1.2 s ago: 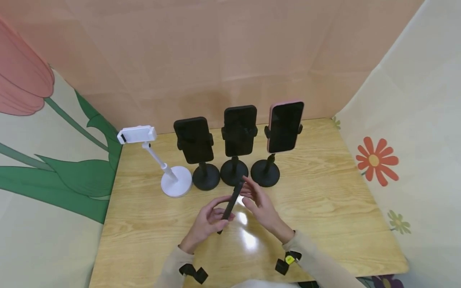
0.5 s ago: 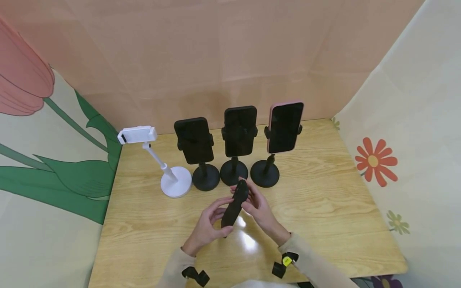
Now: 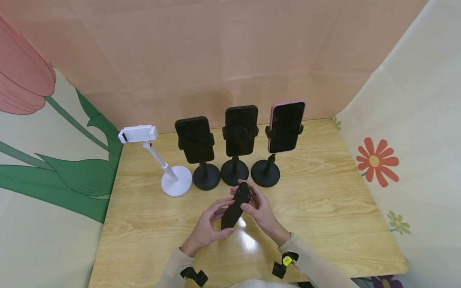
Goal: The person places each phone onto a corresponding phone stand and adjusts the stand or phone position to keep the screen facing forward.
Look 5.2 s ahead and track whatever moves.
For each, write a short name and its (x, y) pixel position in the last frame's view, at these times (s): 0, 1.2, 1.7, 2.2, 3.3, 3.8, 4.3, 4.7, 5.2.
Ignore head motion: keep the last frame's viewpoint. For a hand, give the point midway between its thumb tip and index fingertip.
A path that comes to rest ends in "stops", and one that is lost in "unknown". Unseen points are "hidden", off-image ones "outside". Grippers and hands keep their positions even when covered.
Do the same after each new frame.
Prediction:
black smartphone: (235, 208) (237, 211) (236, 214) (232, 215) (184, 173) (151, 151) (136, 144) (138, 142) (136, 140)
left hand: (245, 214) (173, 176) (137, 147) (135, 131) (139, 131) (140, 133) (138, 133) (138, 134) (140, 137)
right hand: (251, 191) (254, 194) (252, 198) (246, 200) (192, 160) (158, 139) (142, 133) (142, 130) (141, 124)

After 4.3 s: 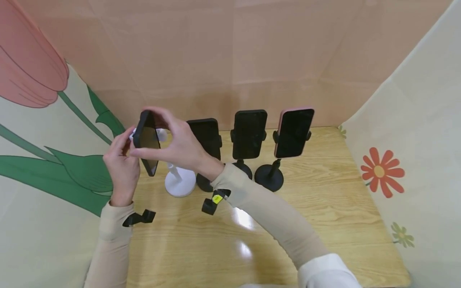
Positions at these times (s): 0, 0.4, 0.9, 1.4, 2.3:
black smartphone: (147, 142) (148, 141) (147, 138) (144, 135) (143, 132)
left hand: (147, 132) (148, 132) (150, 136) (147, 143) (146, 140)
right hand: (153, 132) (153, 129) (152, 123) (147, 117) (145, 115)

